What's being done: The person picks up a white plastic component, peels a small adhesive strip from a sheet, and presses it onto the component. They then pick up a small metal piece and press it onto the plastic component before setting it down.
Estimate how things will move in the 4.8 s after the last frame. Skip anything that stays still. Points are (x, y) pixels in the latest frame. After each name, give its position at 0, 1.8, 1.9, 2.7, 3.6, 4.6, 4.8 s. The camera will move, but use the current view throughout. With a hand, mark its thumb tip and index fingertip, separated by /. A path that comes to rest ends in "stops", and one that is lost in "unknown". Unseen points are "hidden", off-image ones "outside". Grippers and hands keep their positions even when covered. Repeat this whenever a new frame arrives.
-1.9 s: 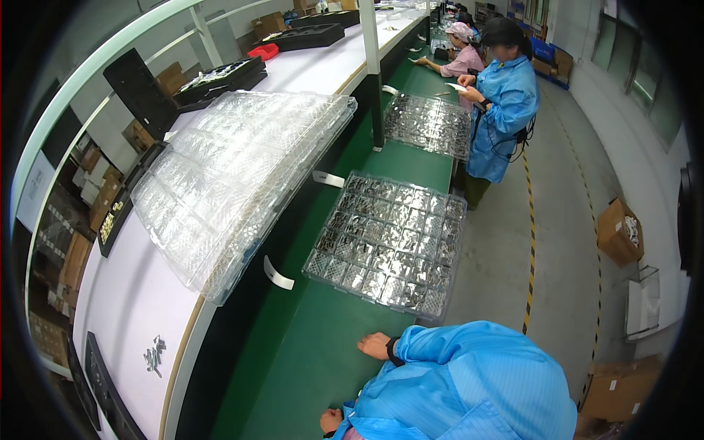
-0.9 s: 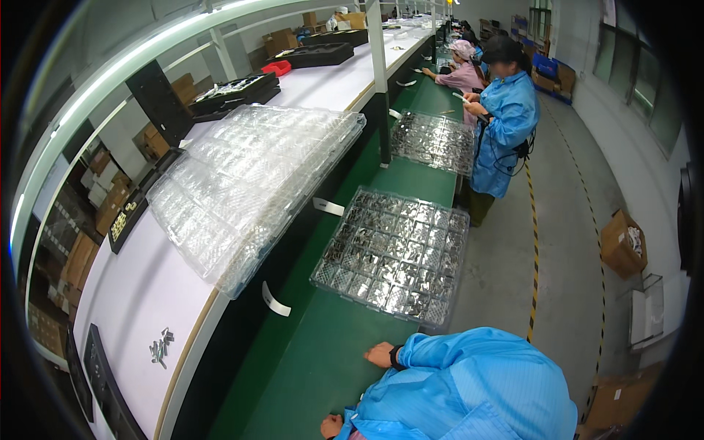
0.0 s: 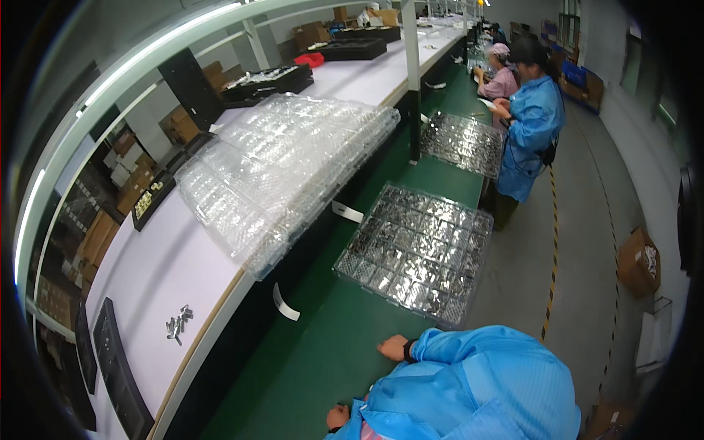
left hand: (346, 407)/(342, 410) (350, 401)/(348, 402) (351, 399)/(349, 400) (354, 396)/(352, 396) (354, 394)/(351, 394) (351, 394)/(349, 394) (346, 383)/(344, 383)
right hand: (386, 351)/(383, 348) (397, 346)/(395, 341) (397, 344)/(395, 339) (395, 332)/(395, 326) (379, 336)/(379, 332) (381, 332)/(383, 330) (362, 345)/(364, 342)

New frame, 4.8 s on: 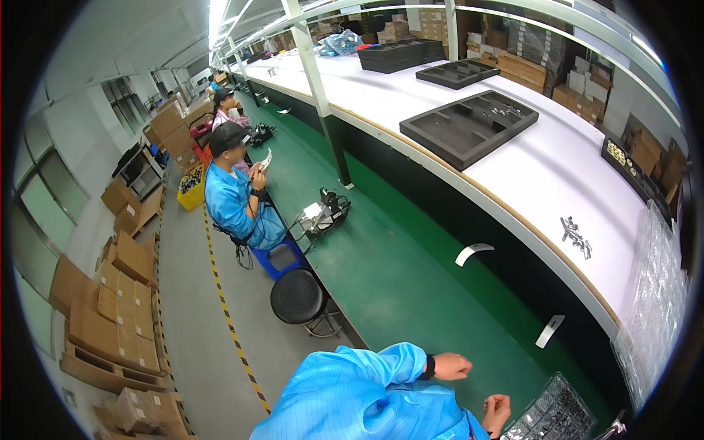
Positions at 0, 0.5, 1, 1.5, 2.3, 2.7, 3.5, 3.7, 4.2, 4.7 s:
left hand: (462, 377)/(461, 374) (488, 393)/(486, 389) (490, 385)/(487, 383) (483, 392)/(480, 387) (482, 392)/(479, 391) (483, 388)/(479, 389) (481, 390)/(479, 389) (479, 389)/(475, 389) (470, 386)/(469, 386) (472, 384)/(470, 384)
right hand: (490, 398)/(492, 400) (498, 388)/(499, 390) (495, 385)/(497, 388) (490, 389)/(493, 391) (489, 390)/(491, 392) (490, 388)/(490, 390) (486, 390)/(490, 389) (483, 390)/(487, 389) (478, 387)/(480, 385) (478, 390)/(480, 388)

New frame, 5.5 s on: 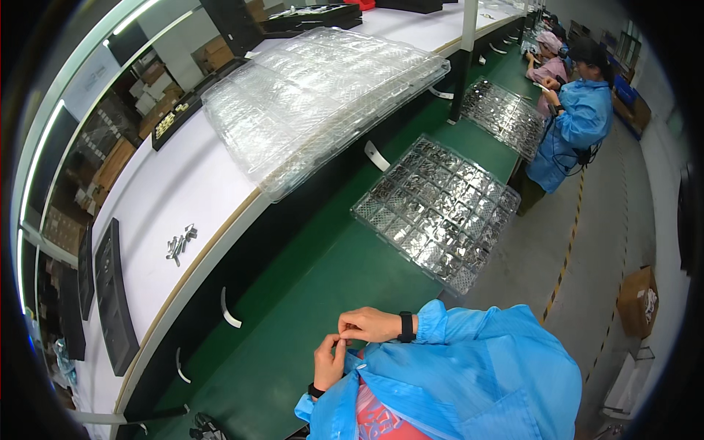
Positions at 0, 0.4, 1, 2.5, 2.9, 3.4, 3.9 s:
left hand: (343, 340)/(344, 339) (339, 341)/(340, 340) (340, 343)/(338, 340) (343, 344)/(340, 341) (342, 345)/(340, 342) (344, 343)/(341, 340) (347, 330)/(346, 324)
right hand: (343, 336)/(348, 333) (342, 337)/(345, 333) (341, 340)/(345, 334) (343, 340)/(345, 335) (344, 342)/(345, 337) (343, 339)/(344, 333) (387, 240)/(382, 239)

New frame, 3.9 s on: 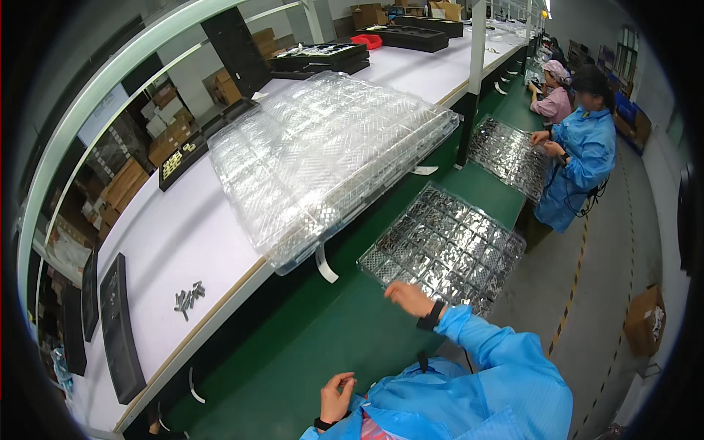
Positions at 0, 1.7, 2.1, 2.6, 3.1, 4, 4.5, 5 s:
white curved plastic component: (424, 170) (344, 241) (353, 346) (339, 410) (295, 393) (311, 385) stops
small metal piece: hidden hidden hidden hidden (355, 345) (329, 384) (332, 392) (334, 395)
left hand: (351, 380)/(350, 375) (345, 331)/(343, 324) (332, 363)/(324, 348) (336, 410)/(332, 390) (320, 399)/(316, 390) (338, 397)/(312, 370) stops
right hand: (394, 295)/(389, 294) (356, 237)/(354, 243) (372, 335)/(357, 342) (348, 388)/(350, 393) (354, 344)/(345, 333) (338, 385)/(336, 383) stops

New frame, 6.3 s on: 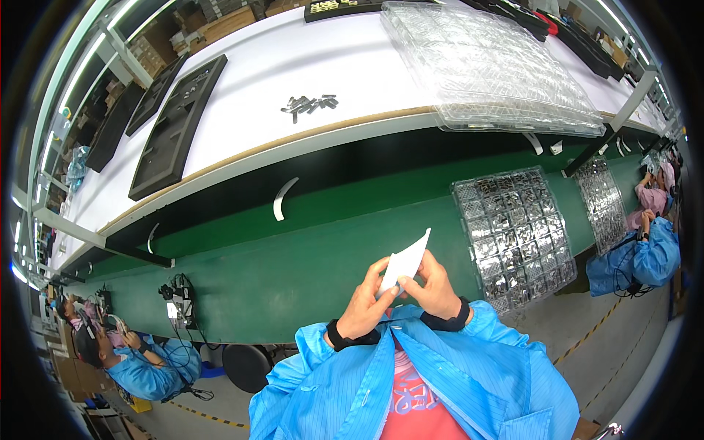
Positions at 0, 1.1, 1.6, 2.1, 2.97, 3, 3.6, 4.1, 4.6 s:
white curved plastic component: (405, 262) (399, 271) (397, 269) (396, 268) (398, 269) (398, 268) (393, 264) (388, 268) (376, 262)
left hand: (397, 288)/(391, 257) (391, 284)/(395, 261) (386, 275)/(396, 259) (389, 279)/(394, 259) (394, 290)/(398, 257) (395, 289)/(399, 257) (384, 272)/(387, 256) (383, 283)/(387, 259) (372, 267)/(376, 258)
right hand: (403, 277)/(403, 254) (405, 276)/(397, 262) (405, 264)/(396, 254) (402, 269)/(393, 259) (408, 264)/(395, 257) (408, 264)/(395, 257) (399, 266)/(388, 258) (397, 266)/(386, 260) (389, 264)/(380, 260)

